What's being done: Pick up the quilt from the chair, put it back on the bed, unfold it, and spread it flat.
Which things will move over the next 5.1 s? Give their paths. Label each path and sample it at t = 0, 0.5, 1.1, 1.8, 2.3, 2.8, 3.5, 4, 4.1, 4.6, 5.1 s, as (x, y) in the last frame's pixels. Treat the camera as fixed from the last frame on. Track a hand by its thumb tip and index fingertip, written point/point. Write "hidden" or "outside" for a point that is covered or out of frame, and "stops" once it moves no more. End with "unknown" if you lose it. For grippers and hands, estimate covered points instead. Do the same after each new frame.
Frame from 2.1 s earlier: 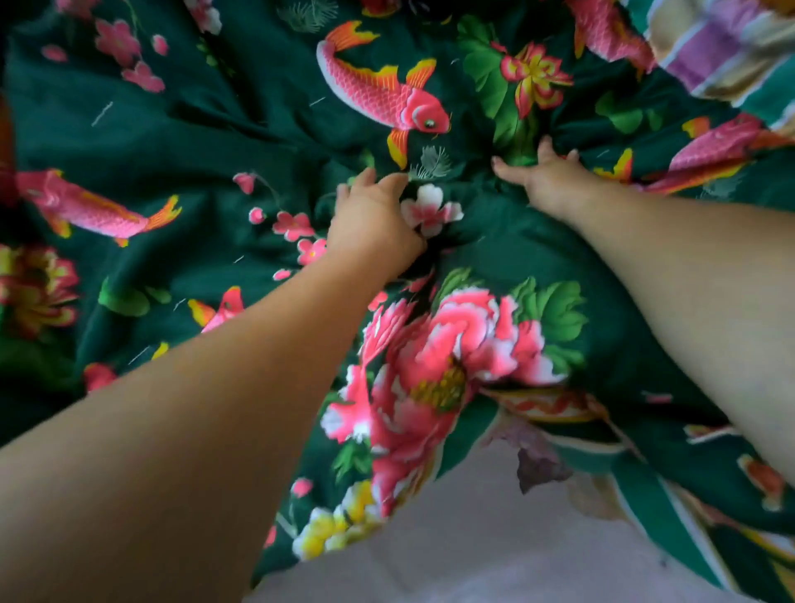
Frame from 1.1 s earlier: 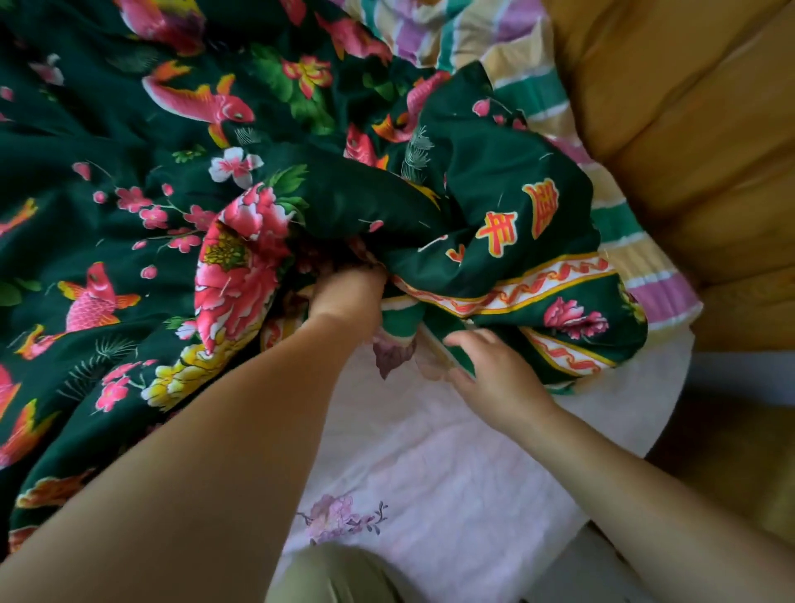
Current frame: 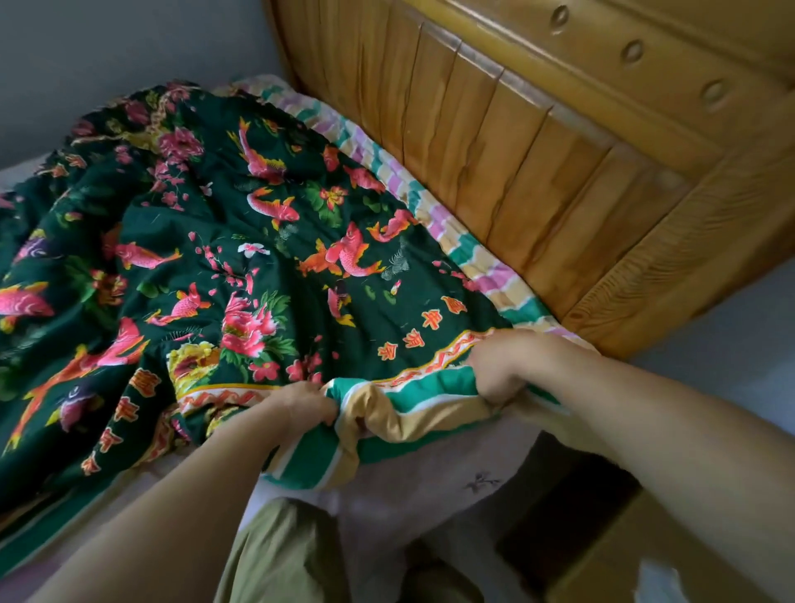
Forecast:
green quilt with fish and flowers: (186, 286) (174, 279) (152, 293) (88, 335) (47, 354) (67, 382) outside outside outside outside (130, 306)
left hand: (333, 416)/(328, 415) (341, 469)/(348, 439) (371, 428)/(378, 412) (192, 498)/(194, 494) (138, 510)/(143, 509) (125, 512)/(137, 513) outside outside outside outside outside
right hand: (492, 388)/(490, 389) (515, 380)/(511, 385) (403, 467)/(373, 387) (367, 361)/(357, 350) (232, 454)/(207, 424) (218, 423)/(224, 416) outside (50, 595)/outside (87, 563)/(85, 566) (157, 558)/(152, 569) (217, 563)/(215, 573)

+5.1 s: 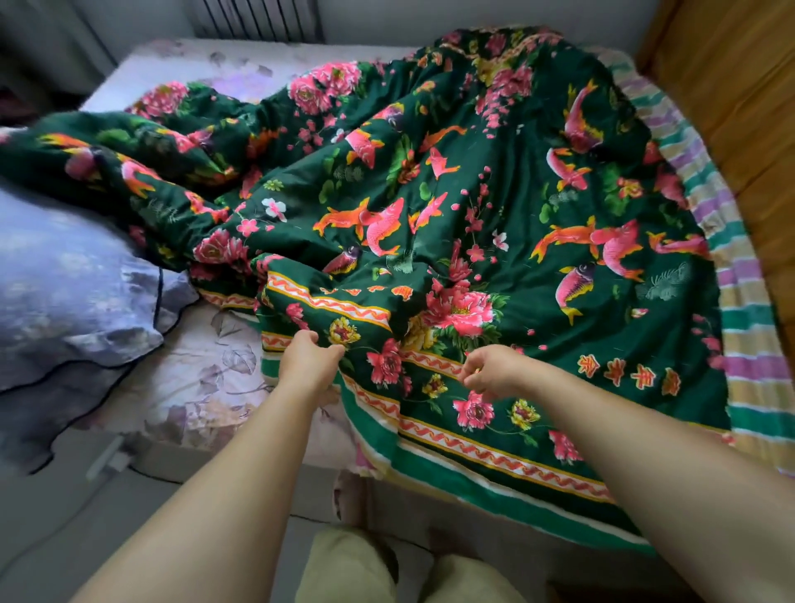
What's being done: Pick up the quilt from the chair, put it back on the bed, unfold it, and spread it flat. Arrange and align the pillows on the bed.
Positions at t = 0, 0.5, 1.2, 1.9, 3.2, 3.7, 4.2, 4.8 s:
lavender ruffled floral pillow: (62, 286) (62, 286) (62, 286) (62, 286) outside outside (142, 106) (525, 286)
left hand: (339, 342)/(312, 330) (333, 290)/(306, 274) (74, 272)/(75, 254) outside outside outside outside/(17, 14) (44, 108)/(61, 121)
right hand: (468, 381)/(462, 386) (450, 346)/(446, 351) (165, 344)/(173, 345) outside outside outside outside (64, 111)/(91, 106)

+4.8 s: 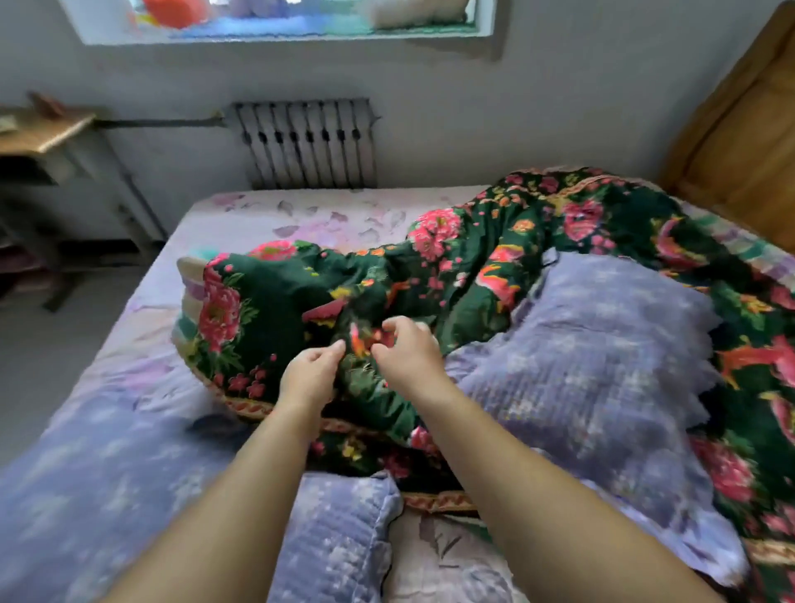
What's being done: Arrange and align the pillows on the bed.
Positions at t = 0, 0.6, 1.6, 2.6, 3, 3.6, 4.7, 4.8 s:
lavender ruffled floral pillow: (137, 497) (137, 497) (168, 558) (585, 404) (543, 300) stops
left hand: (342, 339)/(346, 347) (88, 557)/(67, 578) outside (556, 229)/(590, 241) (501, 319)/(514, 330) (62, 601)/outside outside outside
right hand: (375, 343)/(382, 326) (184, 492)/(218, 468) (157, 442)/(152, 467) (703, 279)/(680, 266) (533, 333)/(515, 332) (173, 527)/(136, 562) outside outside

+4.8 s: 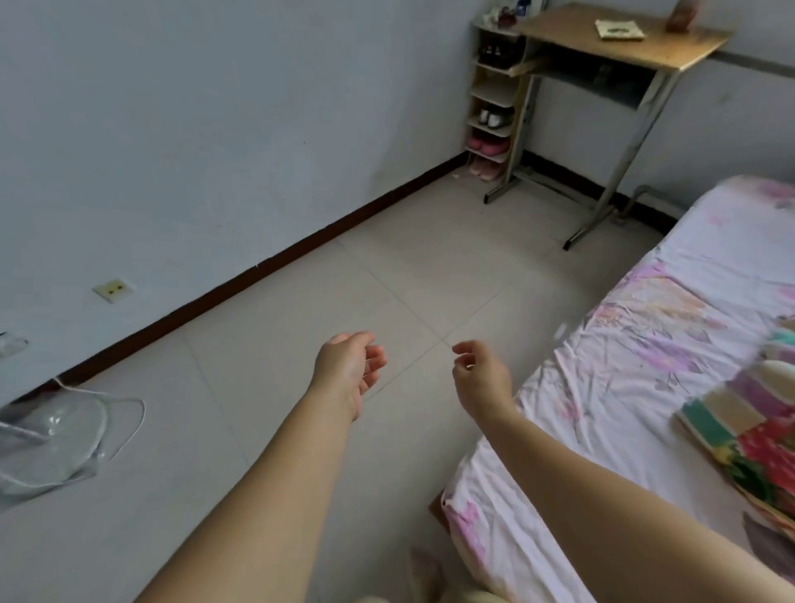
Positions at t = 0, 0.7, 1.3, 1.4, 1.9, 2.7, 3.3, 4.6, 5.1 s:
green quilt with fish and flowers: (758, 435) (758, 435) (758, 435) (758, 435) (758, 435) outside outside outside outside
left hand: (371, 337)/(375, 337) (476, 181)/(478, 178) (692, 144)/(696, 136) (715, 142)/(716, 142) outside outside outside outside outside
right hand: (466, 362)/(453, 347) (528, 239)/(527, 234) (731, 203)/(737, 203) (757, 200)/(763, 200) outside outside outside outside outside

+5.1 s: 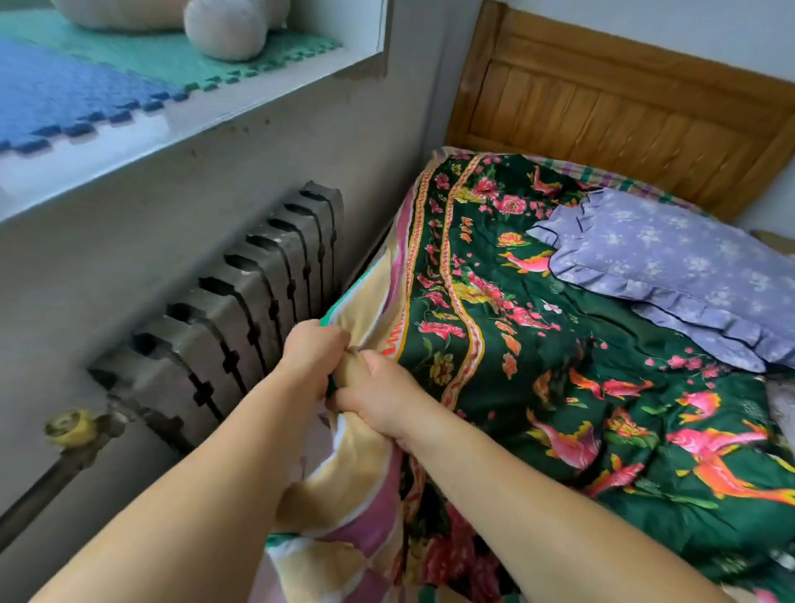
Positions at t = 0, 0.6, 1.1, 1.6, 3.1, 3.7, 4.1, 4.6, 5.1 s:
green quilt with fish and flowers: (584, 367) (482, 354) (495, 348) (551, 374) (628, 481) (698, 542) (766, 553) outside (741, 534)
left hand: (339, 341)/(343, 341) (204, 354)/(213, 350) (205, 390)/(214, 364) (400, 505)/(409, 494) outside outside outside outside outside
right hand: (322, 401)/(333, 365) (162, 416)/(190, 382) (232, 461)/(224, 456) (523, 585)/(521, 573) outside outside outside outside outside

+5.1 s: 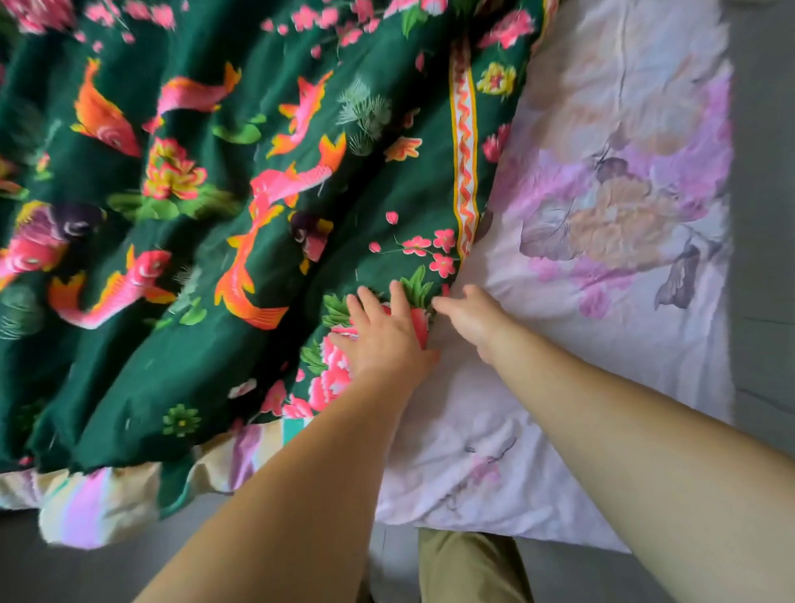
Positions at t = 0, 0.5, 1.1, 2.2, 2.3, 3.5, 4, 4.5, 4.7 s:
green quilt with fish and flowers: (186, 162) (160, 142) outside (531, 271) (529, 294) (184, 115) stops
left hand: (435, 352)/(394, 281) (350, 282)/(350, 272) (351, 516)/(356, 530) outside/(650, 585) outside/(642, 575) outside outside outside outside
right hand: (426, 301)/(452, 292) (434, 304)/(409, 216) (537, 432)/(516, 424) outside outside outside outside outside outside

